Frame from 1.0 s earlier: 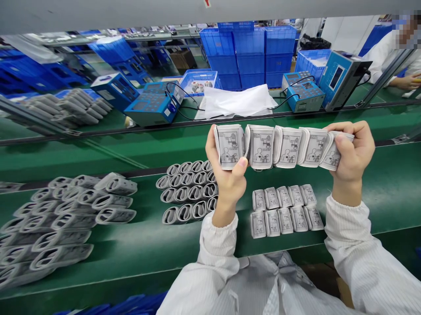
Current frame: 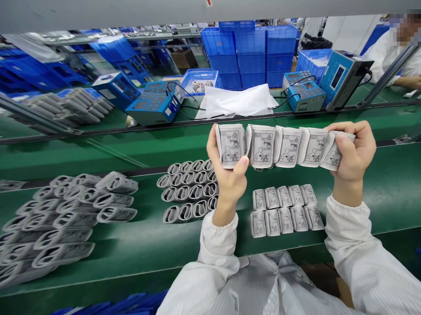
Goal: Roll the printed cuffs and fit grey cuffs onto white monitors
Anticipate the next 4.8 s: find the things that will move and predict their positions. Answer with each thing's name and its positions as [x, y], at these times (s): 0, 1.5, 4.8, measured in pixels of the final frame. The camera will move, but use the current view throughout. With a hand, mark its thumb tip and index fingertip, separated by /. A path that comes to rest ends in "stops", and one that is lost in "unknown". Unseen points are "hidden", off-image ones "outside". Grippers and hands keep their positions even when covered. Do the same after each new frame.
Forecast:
left hand: [247, 159]/[215, 127] [245, 160]/[213, 127] [253, 153]/[224, 127]
right hand: [336, 135]/[344, 140] [340, 134]/[345, 141] [368, 132]/[348, 147]

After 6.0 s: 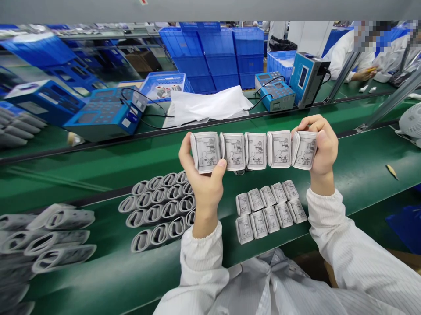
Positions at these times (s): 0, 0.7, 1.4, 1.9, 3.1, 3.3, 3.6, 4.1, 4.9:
row of five printed grey cuffs: [256, 151] [252, 180] stops
row of five printed grey cuffs: [268, 196] [269, 194] [262, 153] [257, 158] stops
left hand: [223, 161]/[193, 137] [245, 199]/[242, 194] [201, 154]/[219, 161] [201, 157]/[219, 165] [184, 160]/[213, 166] [185, 160]/[213, 166] [184, 160]/[213, 166] [200, 163]/[214, 163] [199, 165]/[215, 162]
right hand: [317, 132]/[311, 142] [290, 179]/[292, 179] [326, 118]/[325, 130] [314, 125]/[315, 133] [317, 125]/[313, 134] stops

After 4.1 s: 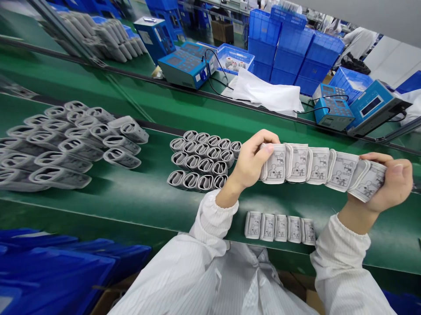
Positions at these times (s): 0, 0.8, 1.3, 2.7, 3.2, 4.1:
left hand: [275, 145]/[277, 150] [273, 146]/[278, 150] [267, 141]/[278, 150] [289, 155]/[281, 134] [279, 154]/[283, 140] [277, 155]/[287, 145]
right hand: [398, 165]/[383, 171] [399, 164]/[384, 170] [399, 165]/[385, 171] [404, 168]/[386, 175] [390, 162]/[379, 170] [389, 160]/[374, 169]

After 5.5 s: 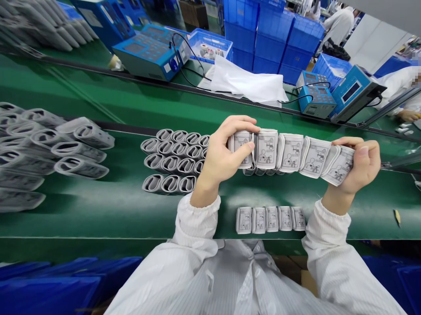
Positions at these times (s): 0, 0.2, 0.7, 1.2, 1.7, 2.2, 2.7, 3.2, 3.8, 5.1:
row of five printed grey cuffs: [291, 153] [290, 153] [290, 154] [290, 153] [289, 153] [289, 153] [289, 154] [289, 154] [288, 155] [278, 190]
left hand: [251, 145]/[257, 134] [252, 145]/[256, 133] [251, 145]/[255, 134] [252, 145]/[255, 134] [250, 144]/[254, 134] [250, 144]/[254, 135] [249, 143]/[255, 134] [250, 143]/[254, 135] [252, 145]/[258, 137] [253, 189]/[258, 183]
right hand: [364, 144]/[352, 156] [364, 145]/[352, 156] [363, 146]/[351, 156] [363, 146]/[351, 157] [362, 145]/[351, 157] [363, 145]/[352, 157] [362, 146]/[351, 157] [362, 146]/[351, 157] [371, 146]/[350, 159] [303, 182]/[316, 182]

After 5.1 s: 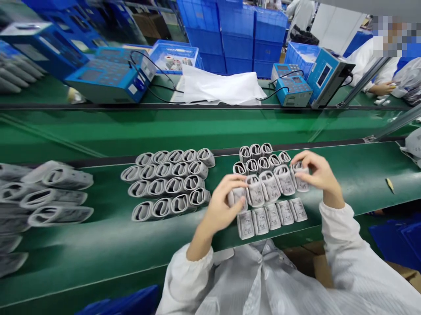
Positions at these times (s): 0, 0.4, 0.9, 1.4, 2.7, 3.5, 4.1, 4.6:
row of five printed grey cuffs: [270, 186] [263, 175] stops
row of five printed grey cuffs: [273, 216] [273, 216] [278, 177] [277, 141] [269, 143] stops
left hand: [244, 192]/[248, 184] [248, 230]/[245, 203] [250, 196]/[240, 167] [252, 166]/[225, 127] [247, 165]/[226, 127] [247, 166]/[224, 127] [241, 168]/[219, 128] [237, 168]/[212, 130]
right hand: [292, 173]/[304, 170] [301, 191]/[300, 188] [309, 168]/[315, 165] [322, 137]/[332, 131] [320, 138]/[328, 133] [320, 139]/[328, 134] [319, 137]/[327, 134] [319, 134]/[327, 135]

